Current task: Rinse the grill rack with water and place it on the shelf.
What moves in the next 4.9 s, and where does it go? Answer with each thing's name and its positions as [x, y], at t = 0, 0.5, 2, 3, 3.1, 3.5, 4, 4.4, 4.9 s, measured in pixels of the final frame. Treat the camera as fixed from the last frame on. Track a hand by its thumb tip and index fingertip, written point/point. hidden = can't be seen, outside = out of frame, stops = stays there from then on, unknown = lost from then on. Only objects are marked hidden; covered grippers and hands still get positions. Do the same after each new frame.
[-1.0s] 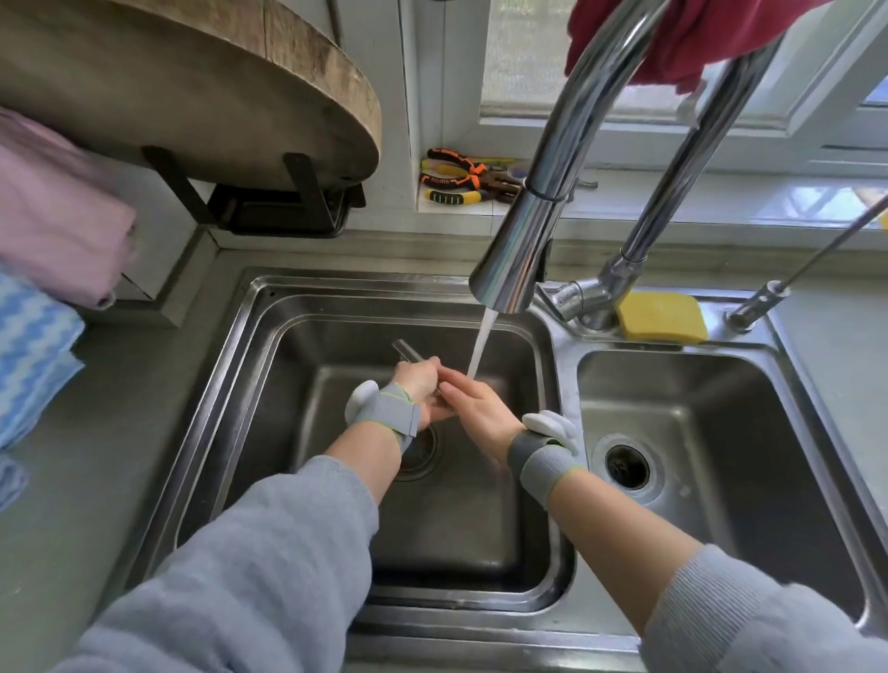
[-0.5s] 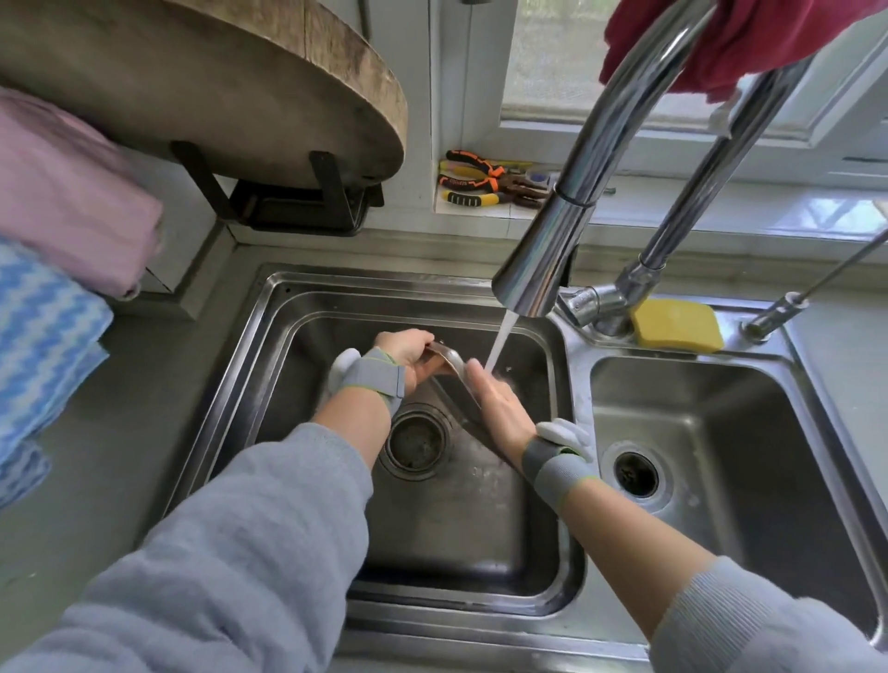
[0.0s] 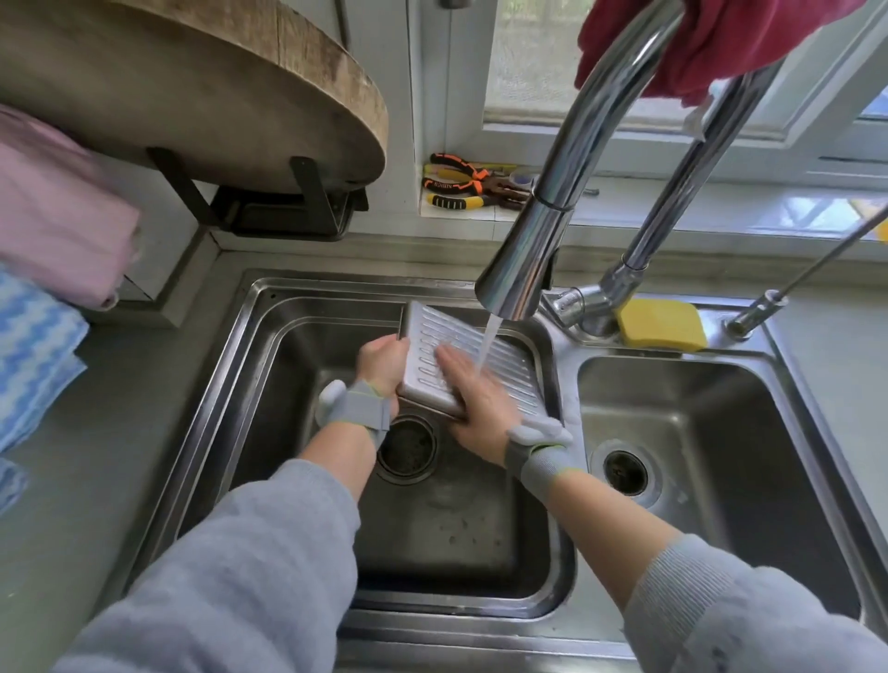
ridged metal grill rack: [469, 366] [453, 398] [426, 442] [375, 422] [379, 496] [426, 477] [483, 460] [515, 478] [510, 483]
chrome faucet lever: [552, 311] [552, 311] [552, 311] [552, 311] [552, 311] [552, 311] [552, 311] [548, 285] [553, 266]
left hand: [412, 346]/[421, 341] [412, 375]/[413, 389] [373, 413]/[360, 429] [284, 383]/[284, 427] [293, 429]/[265, 439] [377, 410]/[342, 442] [484, 448]/[472, 464] [525, 431]/[515, 444] [529, 428]/[504, 444]
right hand: [453, 422]/[446, 349] [478, 391]/[475, 395] [482, 442]/[481, 404] [459, 385]/[467, 432] [465, 414]/[472, 460] [530, 389]/[529, 448] [578, 406]/[579, 407] [575, 349]/[539, 319] [564, 319]/[545, 297]

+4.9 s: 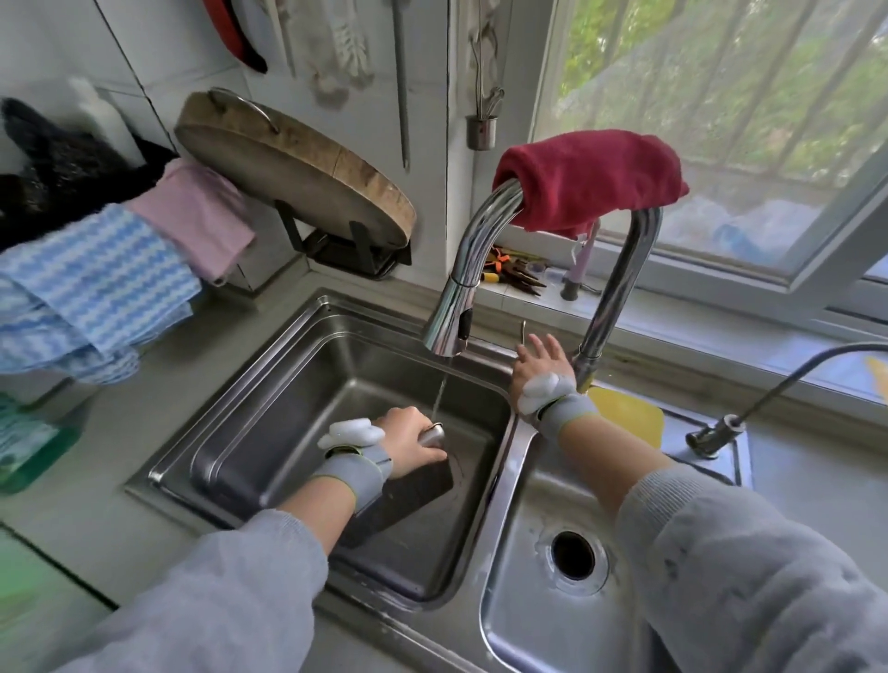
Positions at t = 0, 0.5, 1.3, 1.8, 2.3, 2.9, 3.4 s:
ridged metal grill rack: [413, 479] [358, 425] [361, 446] outside hidden hidden hidden
left hand: [448, 448]/[415, 446] [309, 340]/[310, 362] [319, 431]/[296, 439] [671, 657]/[600, 594] unknown
right hand: [516, 379]/[514, 360] [418, 432]/[435, 448] [419, 458]/[418, 481] outside unknown

